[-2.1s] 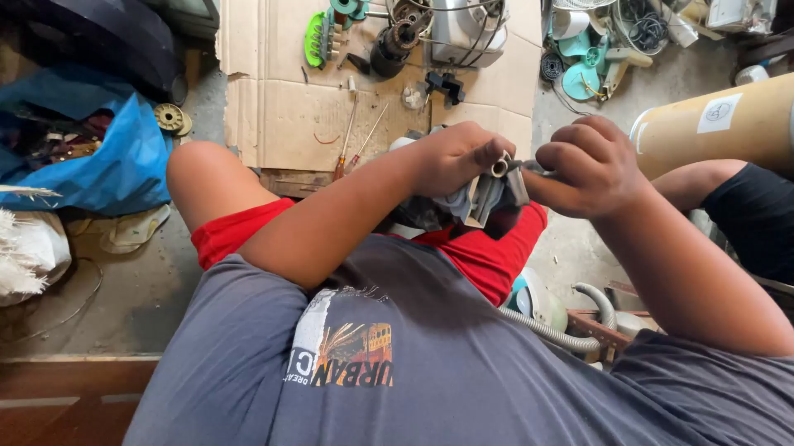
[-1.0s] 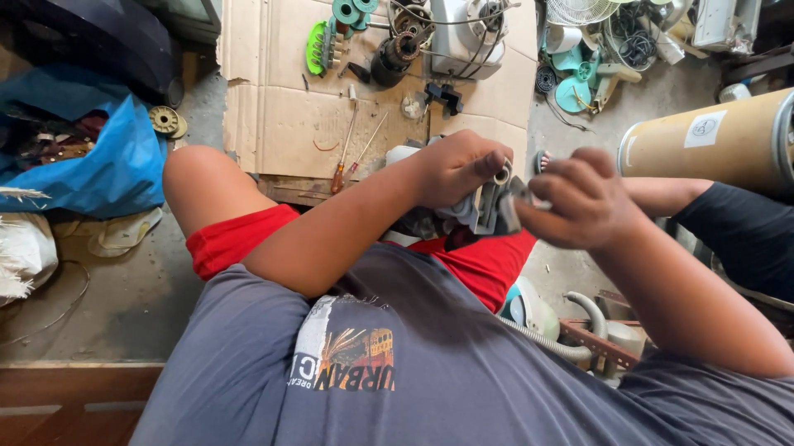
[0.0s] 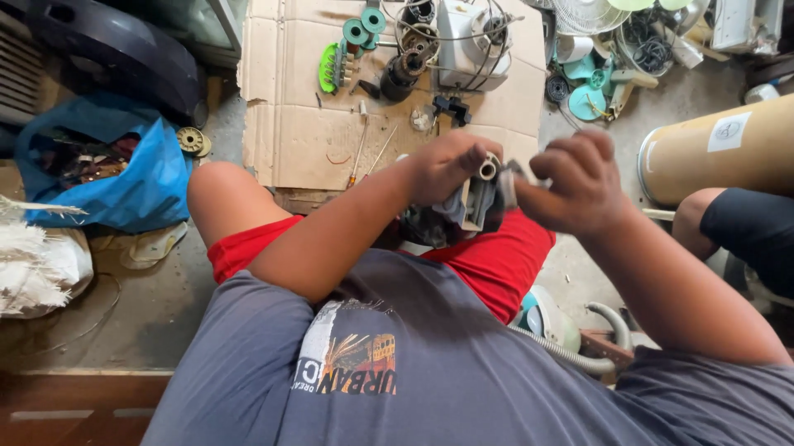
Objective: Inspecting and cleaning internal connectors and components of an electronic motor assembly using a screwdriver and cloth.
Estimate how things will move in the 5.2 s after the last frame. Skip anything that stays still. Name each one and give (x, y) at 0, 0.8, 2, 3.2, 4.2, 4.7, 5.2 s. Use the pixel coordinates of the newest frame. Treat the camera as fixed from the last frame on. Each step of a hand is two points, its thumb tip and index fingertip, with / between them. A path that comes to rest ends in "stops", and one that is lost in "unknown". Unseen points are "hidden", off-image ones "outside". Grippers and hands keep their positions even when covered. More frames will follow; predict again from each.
white-grey plastic motor housing: (478, 192) (491, 163) (494, 162) (481, 171) (506, 195) (504, 200) (499, 213)
grey, red and white cloth: (501, 201) (512, 187) (538, 162) (541, 161) (524, 164) (560, 200) (532, 179)
left hand: (480, 140)/(487, 183) (473, 177)/(496, 126) (483, 223)/(493, 131) (491, 215)/(476, 134) (515, 249)/(502, 165) (507, 257)/(498, 167) (484, 255)/(509, 187)
right hand: (513, 168)/(517, 182) (488, 213)/(505, 169) (499, 200)/(494, 165) (510, 217)/(529, 195) (551, 248)/(537, 207) (605, 217)/(615, 193) (525, 232)/(531, 208)

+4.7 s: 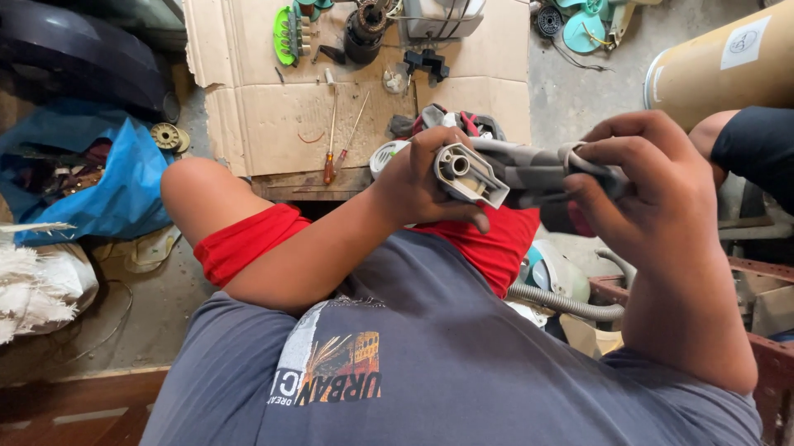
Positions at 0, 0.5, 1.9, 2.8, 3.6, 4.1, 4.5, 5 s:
white-grey plastic motor housing: (469, 175) (466, 189) (460, 193) (460, 184) (443, 173) (279, 110) (137, 100) (198, 95)
grey, red and white cloth: (527, 167) (474, 149) (469, 178) (477, 188) (464, 186) (419, 154) (427, 137) (427, 137)
left hand: (481, 234)/(457, 141) (454, 237)/(474, 159) (456, 237)/(477, 173) (456, 227)/(474, 168) (445, 217)/(455, 146) (229, 142)/(251, 64) (77, 142)/(42, 49) (200, 121)/(170, 70)
right hand: (577, 179)/(584, 153) (495, 206)/(498, 181) (496, 231)/(475, 229) (488, 219)/(469, 219) (546, 165)/(532, 152) (464, 116)/(455, 103) (371, 146)/(366, 132) (331, 170)/(313, 157)

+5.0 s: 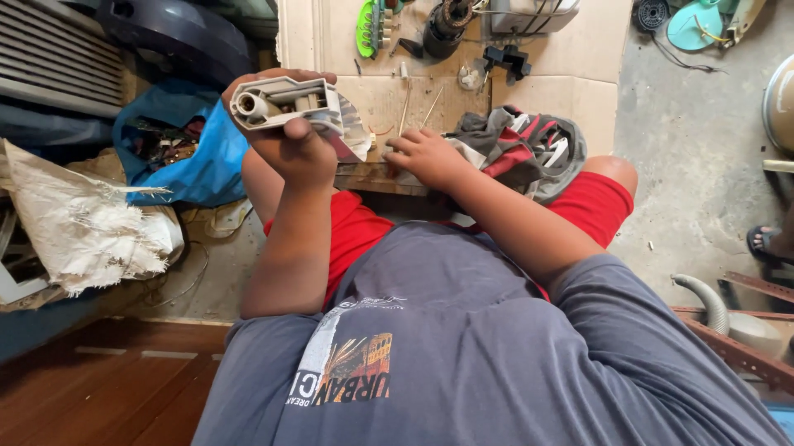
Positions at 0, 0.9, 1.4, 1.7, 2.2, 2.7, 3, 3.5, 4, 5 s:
white-grey plastic motor housing: (295, 108) (393, 100) (429, 107) (430, 107) (429, 110) (423, 114) (428, 117) (428, 121) (430, 130) (362, 115)
long orange-handled screwdriver: (404, 118) (565, 122) (587, 181) (574, 187) (558, 194) (589, 166) (575, 181) (586, 181) (618, 178) (469, 102)
left hand: (296, 137)/(271, 80) (444, 125)/(376, 76) (474, 137)/(417, 87) (476, 143)/(418, 88) (474, 138)/(417, 87) (471, 147)/(410, 96) (469, 146)/(418, 98) (473, 158)/(417, 103) (474, 159)/(421, 109) (396, 157)/(356, 93)
right hand: (403, 166)/(387, 152) (583, 135)/(616, 135) (610, 237)/(678, 231) (572, 233)/(629, 238) (548, 235)/(596, 250) (613, 194)/(677, 194) (593, 217)/(652, 217) (599, 215)/(664, 219) (597, 202)/(656, 192) (487, 101)/(493, 96)

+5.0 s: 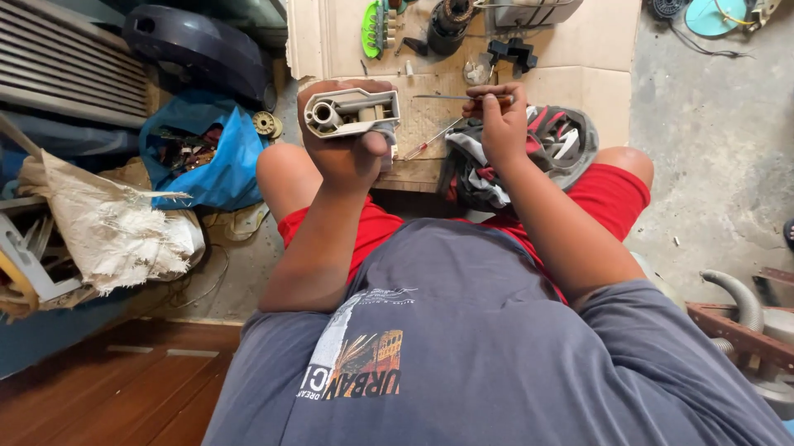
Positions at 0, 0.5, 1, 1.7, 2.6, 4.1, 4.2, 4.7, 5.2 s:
white-grey plastic motor housing: (352, 114) (357, 105) (381, 98) (451, 115) (454, 125) (468, 167) (467, 167) (473, 175) (474, 179)
long orange-handled screwdriver: (464, 98) (483, 127) (586, 123) (575, 169) (572, 185) (626, 193) (628, 196) (607, 182) (619, 186)
left hand: (387, 154)/(347, 93) (390, 147)/(350, 88) (431, 134)/(375, 79) (498, 136)/(439, 100) (501, 148)/(444, 113) (512, 188)/(462, 152) (511, 187)/(461, 150) (504, 189)/(472, 161) (507, 202)/(476, 160)
right hand: (489, 97)/(495, 92) (494, 139)/(501, 131) (603, 128)/(620, 116) (598, 213)/(638, 220) (591, 226)/(647, 236) (684, 247)/(735, 243) (674, 243)/(742, 242) (644, 212)/(690, 211) (684, 214)/(734, 206)

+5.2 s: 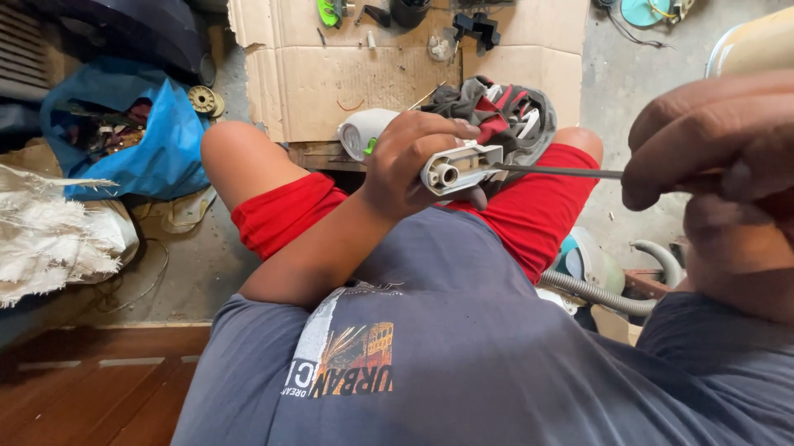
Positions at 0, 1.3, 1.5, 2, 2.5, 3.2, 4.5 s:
white-grey plastic motor housing: (457, 168) (462, 175) (460, 173) (458, 171) (459, 172) (282, 75) (426, 176)
long orange-handled screwdriver: (618, 175) (595, 179) (579, 178) (571, 174) (610, 174) (535, 110) (557, 215)
left hand: (489, 192)/(461, 148) (493, 202)/(466, 155) (494, 199)/(465, 152) (492, 199)/(462, 151) (490, 202)/(465, 152) (334, 116)/(264, 47) (466, 204)/(431, 154)
right hand: (678, 202)/(738, 194) (637, 207)/(692, 208) (630, 198)/(672, 200) (611, 191)/(652, 202) (663, 195)/(733, 170) (542, 102)/(554, 106) (582, 278)/(639, 259)

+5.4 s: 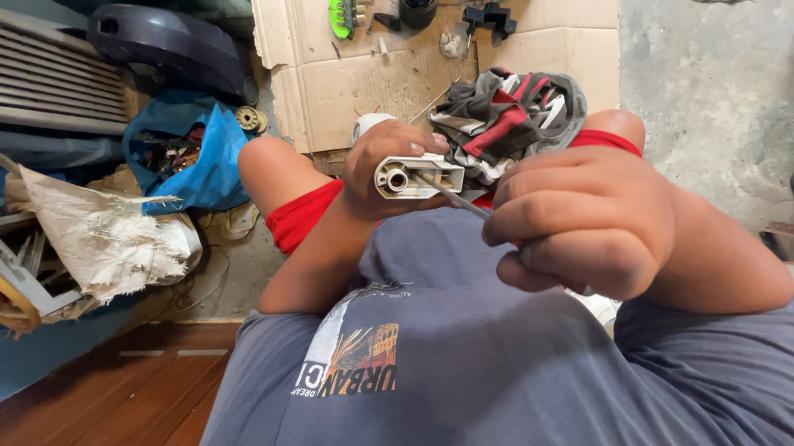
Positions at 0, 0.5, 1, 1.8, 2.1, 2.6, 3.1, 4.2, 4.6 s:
white-grey plastic motor housing: (417, 177) (410, 176) (409, 173) (419, 177) (420, 181) (419, 191) (408, 179) (386, 187) (399, 193)
long orange-handled screwdriver: (484, 214) (482, 207) (481, 205) (442, 200) (431, 200) (449, 199) (470, 231) (473, 217) (444, 217)
left hand: (458, 200)/(418, 153) (454, 202)/(412, 153) (454, 200)/(409, 149) (460, 200)/(419, 155) (461, 206)/(423, 160) (459, 216)/(421, 169) (446, 210)/(411, 157) (357, 224)/(416, 159) (378, 213)/(417, 175)
right hand: (494, 254)/(538, 257) (500, 242)/(549, 249) (496, 251)/(558, 244) (458, 242)/(499, 228) (454, 231)/(485, 219) (483, 223)/(523, 210) (492, 280)/(537, 285) (571, 260)/(514, 245) (505, 259)/(522, 256)

